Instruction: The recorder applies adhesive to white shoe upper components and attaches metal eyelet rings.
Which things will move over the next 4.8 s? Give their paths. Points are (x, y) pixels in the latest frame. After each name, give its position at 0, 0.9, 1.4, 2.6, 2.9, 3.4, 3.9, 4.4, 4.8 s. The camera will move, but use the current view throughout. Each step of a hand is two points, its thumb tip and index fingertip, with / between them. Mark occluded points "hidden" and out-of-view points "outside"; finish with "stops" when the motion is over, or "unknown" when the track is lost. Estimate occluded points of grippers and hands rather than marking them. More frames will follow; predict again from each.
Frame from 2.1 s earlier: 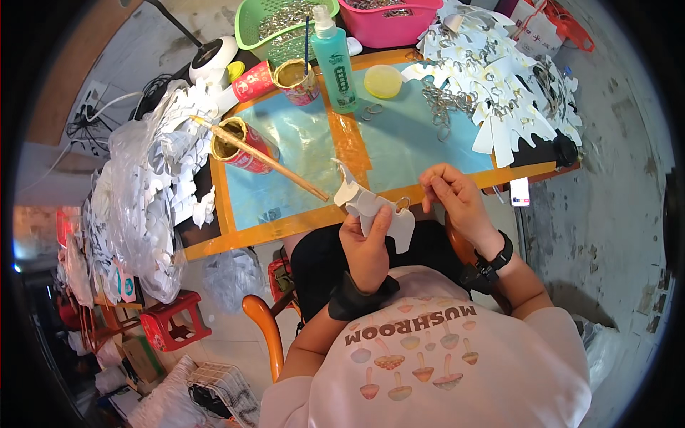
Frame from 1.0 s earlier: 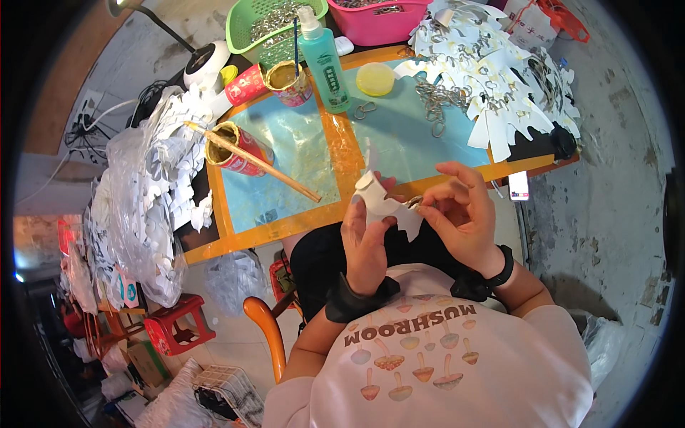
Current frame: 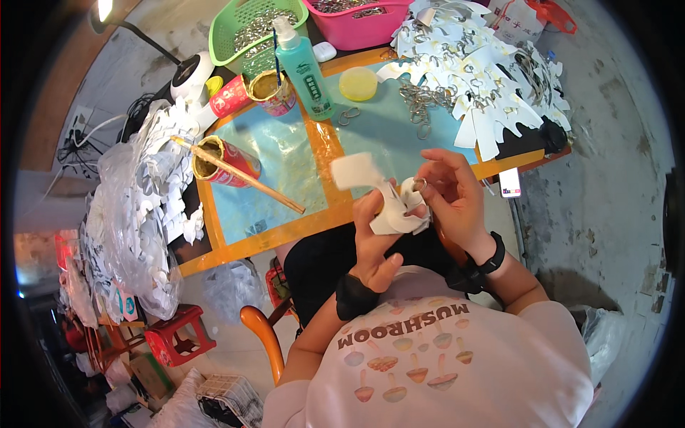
white shoe upper piece with metal ring: (394, 209) (403, 208) (411, 213) (397, 202) (396, 204) (401, 202) (401, 206) (404, 216) (405, 215)
left hand: (401, 242)/(413, 210) (381, 186)/(379, 172) (394, 195)/(392, 187) (383, 195)/(392, 197) (366, 194)/(380, 193) (398, 205)/(404, 203) (398, 212)/(403, 197) (410, 221)/(411, 218) (407, 222)/(411, 217)
right hand: (421, 188)/(427, 151) (423, 190)/(422, 141) (411, 201)/(410, 148) (407, 207)/(395, 157) (425, 193)/(400, 160) (422, 193)/(407, 179) (418, 206)/(410, 160) (420, 216)/(414, 151) (421, 212)/(411, 146)

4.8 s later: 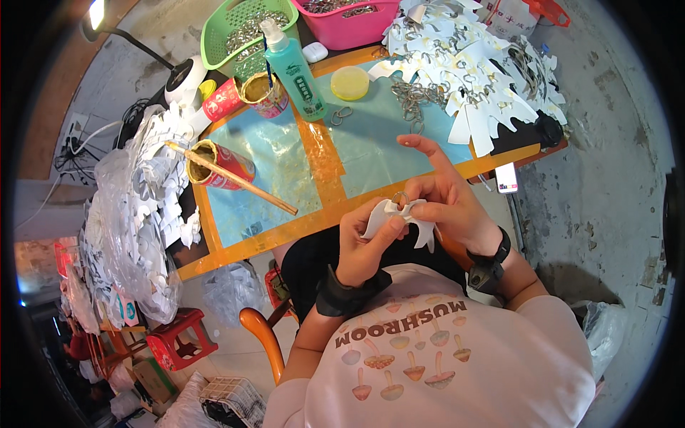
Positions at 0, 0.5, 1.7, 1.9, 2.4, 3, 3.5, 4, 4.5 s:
white shoe upper piece with metal ring: (399, 213) (404, 209) (401, 227) (406, 226) (402, 216) (407, 227) (392, 227) (384, 228) (354, 234)
left hand: (401, 220)/(406, 215) (387, 214)/(393, 214) (379, 213)/(397, 220) (394, 219)/(398, 218) (392, 229)/(383, 209) (399, 230)/(392, 221) (386, 222)/(359, 200) (387, 229)/(390, 216) (357, 225)/(358, 216)
right hand: (415, 210)/(404, 144) (416, 207)/(408, 146) (419, 208)/(418, 141) (417, 217)/(417, 147) (432, 211)/(426, 204) (432, 221)/(429, 215) (423, 214)/(418, 201) (406, 216)/(399, 208) (385, 219)/(369, 208)

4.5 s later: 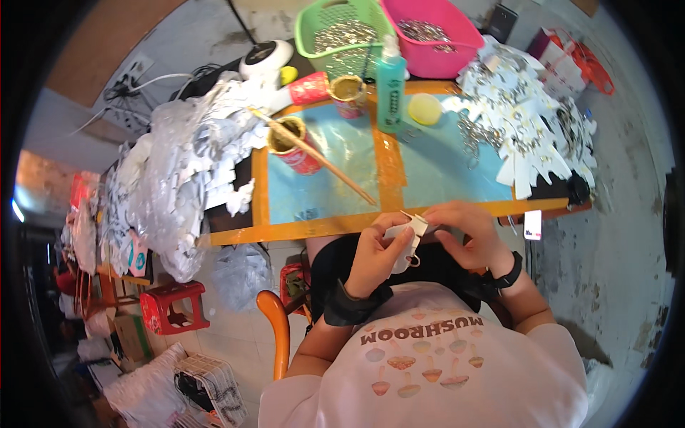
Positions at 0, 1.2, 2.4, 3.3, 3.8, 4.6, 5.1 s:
white shoe upper piece with metal ring: (408, 238) (332, 199) (328, 198) (327, 201) (334, 196) (370, 190) (405, 201)
long wooden glue brush: (315, 154) (297, 107) (387, 45) (435, 163) (449, 170) (659, 152) (580, 230)
left hand: (411, 231)/(411, 225) (314, 174)/(284, 172) (316, 184)/(322, 175) (324, 202)/(328, 184) (336, 201)/(338, 182) (366, 199)/(369, 180) (397, 207)/(398, 189)
right hand: (439, 230)/(431, 216) (281, 108)/(304, 109) (479, 57)/(452, 43) (513, 143)/(494, 148) (525, 148)/(506, 153) (648, 239)/(660, 218) (559, 235)/(569, 222)

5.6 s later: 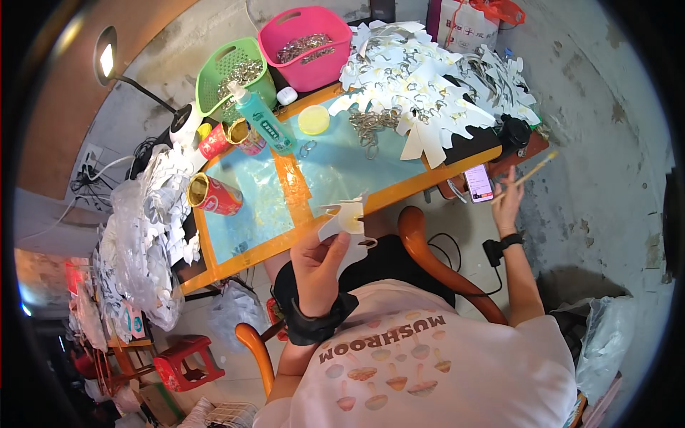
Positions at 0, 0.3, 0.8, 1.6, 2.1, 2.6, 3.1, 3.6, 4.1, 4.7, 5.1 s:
white shoe upper piece with metal ring: (350, 225) (360, 226) (328, 222) (313, 213) (318, 210) (319, 212) (317, 212) (315, 218) (314, 212) (319, 206) (317, 206)
long wooden glue brush: (524, 179) (558, 138) (435, 193) (423, 196) (420, 192) (427, 180) (429, 174) (411, 184) (423, 181) (497, 99) (444, 177)
left hand: (343, 238)/(345, 220) (355, 239)/(355, 216) (327, 231)/(326, 207) (315, 219)/(315, 199) (321, 221)/(318, 199) (318, 225)/(318, 203) (314, 224)/(311, 198) (310, 225)/(316, 202) (312, 222)/(312, 198) stops
right hand: (501, 185)/(504, 183) (619, 207)/(584, 162) (507, 184)/(494, 178) (490, 190)/(481, 195) (489, 181)/(480, 186) (493, 169)/(483, 173) (505, 176)/(491, 172) (479, 190)/(468, 176) (497, 182)/(483, 173) (572, 173)/(549, 157) (520, 166)/(505, 172)

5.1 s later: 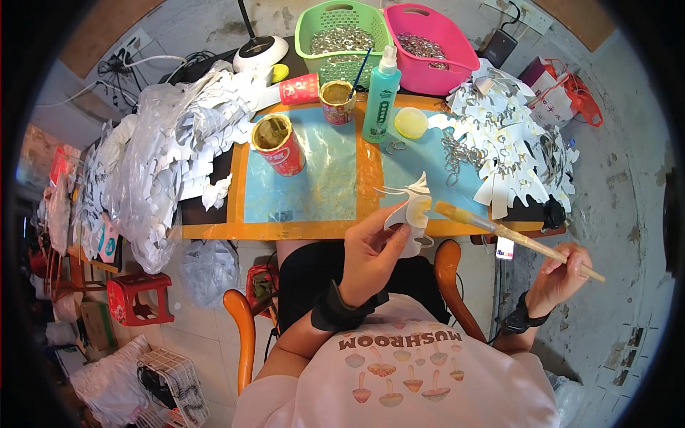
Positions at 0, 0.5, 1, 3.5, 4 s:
white shoe upper piece with metal ring: (413, 216) (414, 211) (417, 215) (403, 221) (360, 215)
long wooden glue brush: (519, 238) (515, 235) (521, 233) (522, 210) (518, 215)
left hand: (406, 231)/(410, 204) (408, 236)/(415, 209) (408, 232)/(413, 205) (383, 226)/(394, 190) (345, 199)/(346, 185)
right hand: (577, 256)/(564, 255) (571, 251)/(559, 251) (581, 263)/(566, 256) (580, 245)/(564, 239) (577, 245)/(563, 243)

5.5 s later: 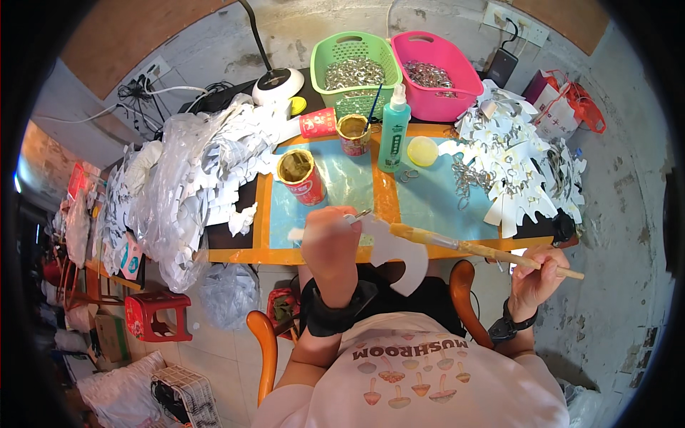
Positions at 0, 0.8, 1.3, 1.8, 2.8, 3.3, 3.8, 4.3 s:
white shoe upper piece with metal ring: (387, 244) (362, 220) (355, 220) (355, 219) (320, 219) (311, 214) (316, 213) (310, 218)
long wooden glue brush: (487, 251) (475, 247) (469, 246) (475, 250) (309, 132) (369, 123) (477, 102) (428, 215)
left hand: (357, 225)/(345, 214) (357, 223)/(347, 209) (355, 226)/(341, 211) (351, 225)/(340, 208) (317, 221)/(306, 208) (305, 216)/(298, 206) (306, 214)/(298, 203) (312, 221)/(300, 206)
right hand: (552, 265)/(538, 259) (539, 274)/(523, 257) (531, 265)/(514, 257) (542, 258)/(525, 257) (293, 140)/(310, 139) (372, 95)/(377, 113) (566, 149)/(546, 143) (491, 210)/(478, 211)

